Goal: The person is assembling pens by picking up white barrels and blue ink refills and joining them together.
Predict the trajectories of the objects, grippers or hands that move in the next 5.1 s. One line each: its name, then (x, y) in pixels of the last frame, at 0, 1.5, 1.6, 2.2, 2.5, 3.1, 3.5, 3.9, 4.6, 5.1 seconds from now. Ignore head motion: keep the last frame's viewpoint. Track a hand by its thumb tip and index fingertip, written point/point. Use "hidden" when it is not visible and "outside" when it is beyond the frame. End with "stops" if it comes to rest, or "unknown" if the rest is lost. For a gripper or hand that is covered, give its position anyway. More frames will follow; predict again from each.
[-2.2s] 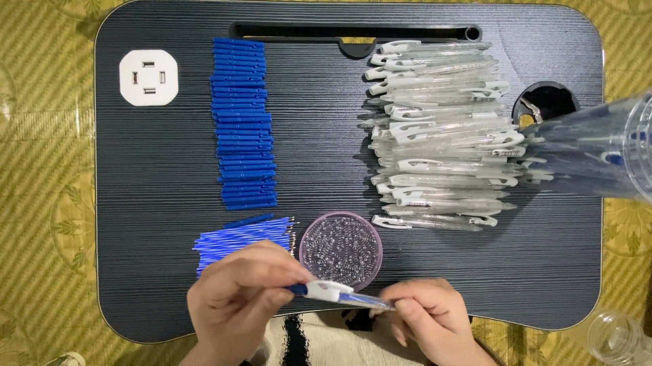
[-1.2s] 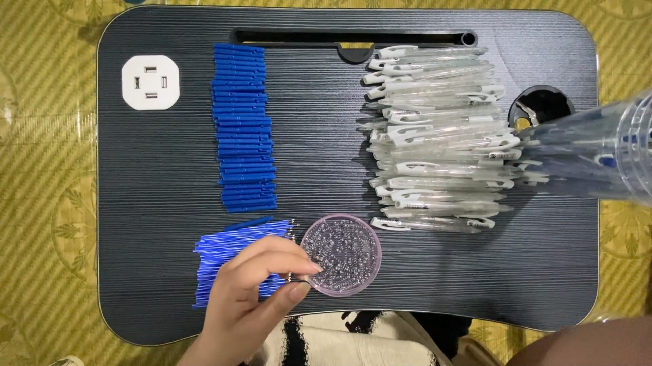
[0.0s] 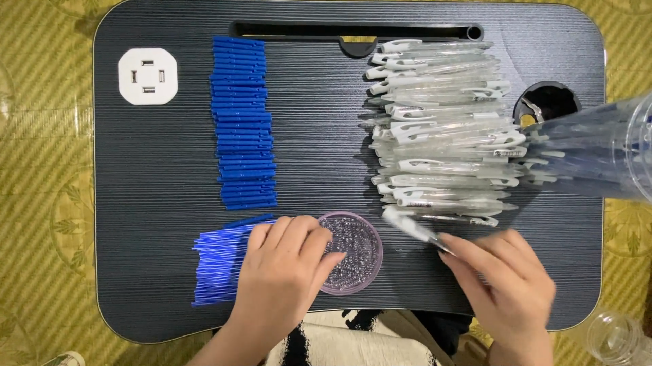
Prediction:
clear pen barrel with white clip: (433, 238) (416, 273) (405, 276) (450, 266) (448, 261) (398, 263) (429, 265) (451, 266) (402, 265) (396, 277)
blue plastic pen plunger: (250, 221) (250, 221) (250, 221) (250, 221) (250, 221) (250, 221) (250, 221) (252, 217) (311, 262) (329, 282)
blue striped ink refill: hidden hidden hidden hidden (255, 228) (312, 262) (348, 294) (372, 284) (412, 266) (398, 277)
left hand: (340, 255)/(331, 239) (346, 296)/(344, 277) (347, 306)/(344, 277) (264, 237)/(260, 224) (264, 232)/(261, 227) (305, 275)/(305, 269) (301, 326)/(291, 259) (245, 229)/(235, 216) (288, 281)/(291, 263) (314, 295)/(306, 285)
right hand: (446, 257)/(452, 240) (443, 262)/(431, 266) (432, 266)/(419, 269) (480, 244)/(459, 255) (481, 244)/(458, 254) (423, 259)/(414, 259) (464, 248)/(441, 260) (478, 249)/(459, 256) (430, 263)/(421, 261) (428, 273)/(413, 271)

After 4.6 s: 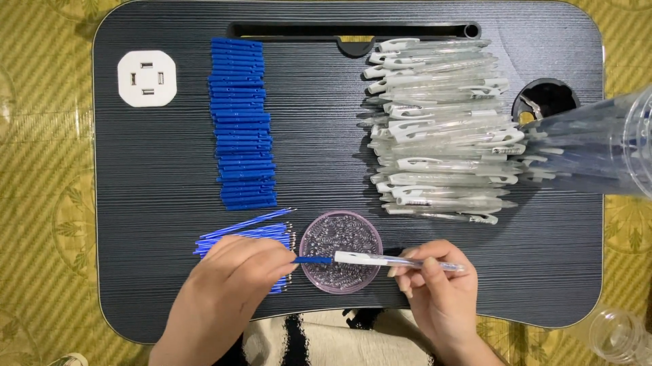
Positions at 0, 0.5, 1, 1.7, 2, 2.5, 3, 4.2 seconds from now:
clear pen barrel with white clip: (399, 262) (393, 274) (385, 287) (377, 299) (376, 291) (375, 301) stops
blue plastic pen plunger: (308, 260) (326, 281) (321, 298) (299, 279) (308, 287) (289, 293) (296, 292) (305, 304)
blue striped ink refill: (410, 263) (396, 274) (389, 286) (385, 301) (385, 291) (382, 301) stops
left hand: (286, 279)/(288, 262) (311, 294)/(303, 284) (302, 314)/(290, 312) (283, 278)/(280, 271) (302, 295)/(295, 280) (311, 308)/(305, 283) (315, 309)/(308, 284) (305, 318)/(298, 299)
right hand: (428, 260)/(419, 259) (426, 270)/(411, 269) (442, 249)/(427, 314) (408, 304)/(418, 297) (428, 287)/(407, 302) (404, 312)/(409, 312) (400, 306)/(411, 297) (404, 312)/(403, 300)

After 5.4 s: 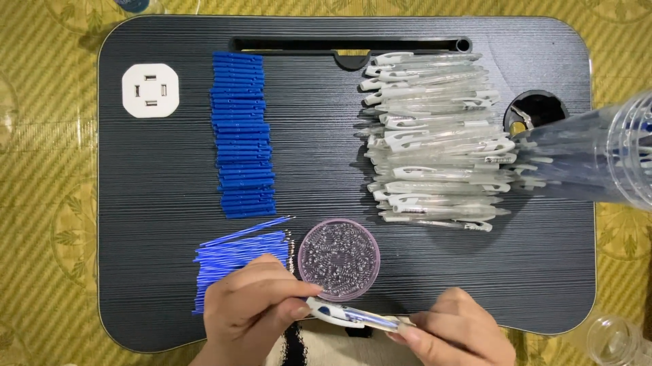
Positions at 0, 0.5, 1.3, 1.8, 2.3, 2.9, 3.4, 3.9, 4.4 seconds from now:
clear pen barrel with white clip: (365, 318) (529, 296) hidden hidden hidden hidden hidden hidden hidden
clear pen barrel with white clip: hidden hidden hidden (435, 242) (478, 265) (433, 265) (411, 262) (433, 258) (405, 249)
blue plastic pen plunger: (303, 301) (447, 278) hidden hidden hidden hidden hidden hidden hidden
blue striped ink refill: (371, 319) (554, 300) hidden hidden hidden hidden hidden hidden hidden
blue striped ink refill: (247, 231) (247, 231) (247, 231) (247, 231) (247, 231) (247, 231) (247, 231) (253, 230) (286, 245)
left hand: (312, 305)/(316, 290) (302, 300)/(304, 280) (311, 285)/(314, 275) (333, 257)/(332, 244) (339, 273)/(344, 261) (345, 282)/(344, 267) (306, 284)/(299, 261) (254, 237)/(249, 230) (277, 262)/(277, 252)
right hand: (399, 337)/(404, 330) (607, 290)/(596, 290) (531, 232)/(537, 236) (440, 249)/(437, 236) (482, 269)/(489, 259) (444, 263)/(444, 254) (431, 246)/(420, 247) (453, 242)/(442, 244) (424, 252)/(419, 246)

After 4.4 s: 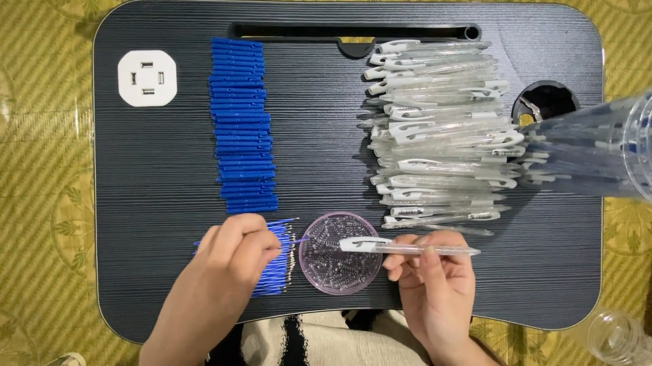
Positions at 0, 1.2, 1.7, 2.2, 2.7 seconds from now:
clear pen barrel with white clip: (410, 248) (406, 252) (408, 251) (404, 245) (387, 265)
blue plastic pen plunger: (251, 208) (251, 208) (255, 213) (295, 244) (314, 261)
blue striped ink refill: (285, 243) (409, 251) (412, 250) (407, 245) (397, 265)
left hand: (276, 259)/(276, 249) (254, 227)/(250, 211) (245, 223)/(239, 209) (268, 258)/(277, 240) (288, 279)/(291, 259)
right hand: (429, 252)/(424, 245) (431, 246)/(423, 246) (433, 246)/(424, 244) (427, 248)/(420, 242) (400, 275)/(402, 262)

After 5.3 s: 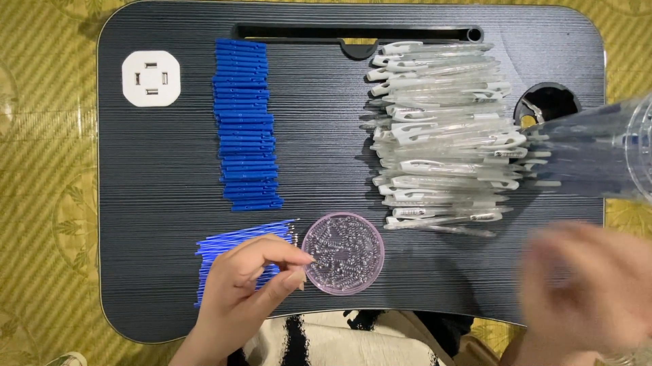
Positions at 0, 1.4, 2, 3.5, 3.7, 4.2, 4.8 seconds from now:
clear pen barrel with white clip: (446, 229) (427, 272) (425, 260) (388, 254) (386, 254) (406, 247) (400, 245)
blue plastic pen plunger: (257, 208) (257, 208) (257, 208) (257, 208) (257, 208) (262, 217) (317, 252)
blue striped ink refill: hidden hidden hidden (305, 264) (312, 274) (410, 246) (402, 245)
left hand: (305, 278)/(308, 266) (346, 293)/(349, 276) (255, 227)/(247, 210) (299, 287)/(302, 269) (302, 320)/(287, 253) (246, 227)/(241, 219) (287, 283)/(293, 254)
right hand: (496, 238)/(502, 240) (449, 271)/(447, 262) (450, 245)/(439, 232) (410, 255)/(408, 249) (418, 247)/(409, 244) (435, 241)/(431, 229) (426, 243)/(423, 239)

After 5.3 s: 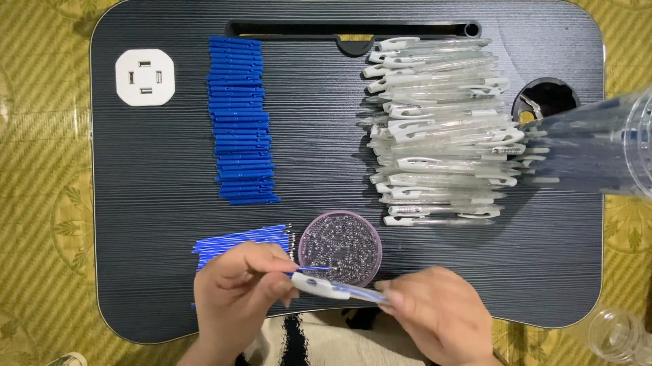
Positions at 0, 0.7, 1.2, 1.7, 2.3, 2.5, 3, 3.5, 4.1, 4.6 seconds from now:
clear pen barrel with white clip: (351, 292) (331, 331) hidden hidden hidden hidden hidden hidden hidden hidden
clear pen barrel with white clip: (439, 222) (439, 222) (439, 222) (439, 222) (442, 237) (434, 248) (406, 259) (399, 264) (404, 267) (401, 275)
blue plastic pen plunger: (290, 276) (353, 332) hidden hidden hidden hidden hidden hidden hidden hidden
small metal spring: hidden hidden hidden hidden hidden hidden (339, 252) (341, 261) (342, 266) (343, 270)
left hand: (292, 280)/(290, 269) (358, 346)/(349, 314) (319, 344)/(324, 271) (317, 308)/(321, 264) (306, 273)/(303, 267) (312, 254)/(321, 245) (325, 259)/(325, 254) (335, 261)/(332, 258) (346, 255)/(331, 266) (348, 278)/(336, 267)
right hand: (381, 306)/(388, 293) (357, 321)/(357, 295) (632, 195)/(622, 185) (540, 226)/(541, 223) (440, 245)/(429, 227) (428, 252)/(418, 230) (394, 261)/(383, 239) (385, 265)/(374, 248) (385, 265)/(380, 251) (383, 276)/(375, 255)

